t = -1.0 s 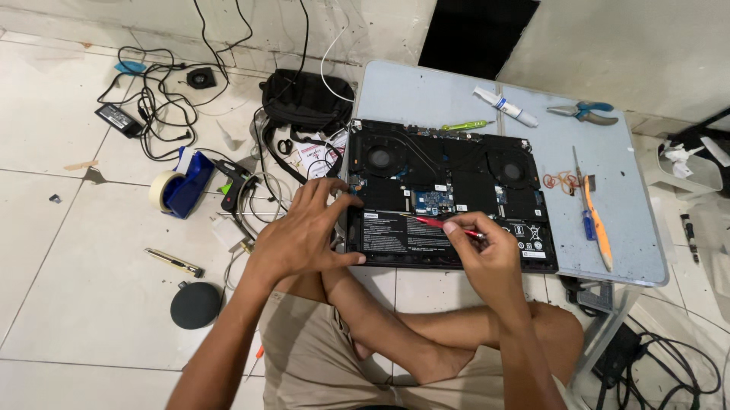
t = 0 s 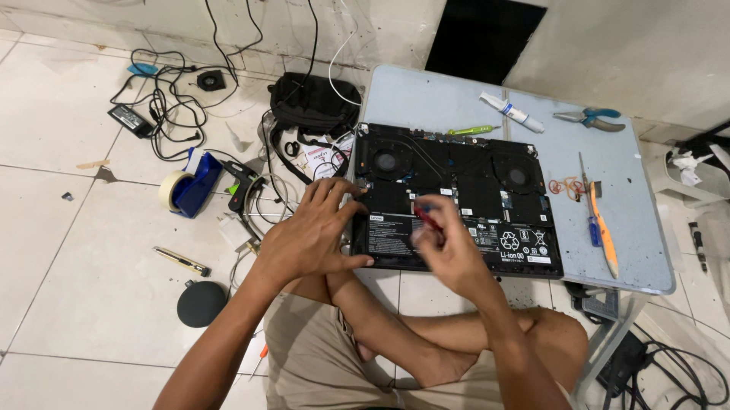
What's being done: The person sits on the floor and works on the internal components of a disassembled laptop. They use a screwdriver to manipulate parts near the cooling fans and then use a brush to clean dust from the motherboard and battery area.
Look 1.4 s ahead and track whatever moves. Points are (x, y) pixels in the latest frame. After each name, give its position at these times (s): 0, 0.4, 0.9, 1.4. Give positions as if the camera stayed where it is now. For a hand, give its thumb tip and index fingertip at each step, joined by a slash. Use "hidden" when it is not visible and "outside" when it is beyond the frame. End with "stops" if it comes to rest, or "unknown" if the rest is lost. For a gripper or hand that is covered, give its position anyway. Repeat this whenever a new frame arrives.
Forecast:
small red screwdriver: (427, 218) (401, 222) (398, 214) (412, 211)
right hand: (419, 234)/(419, 203) (389, 260)/(392, 215) (392, 262)/(395, 208) (398, 257)/(402, 205)

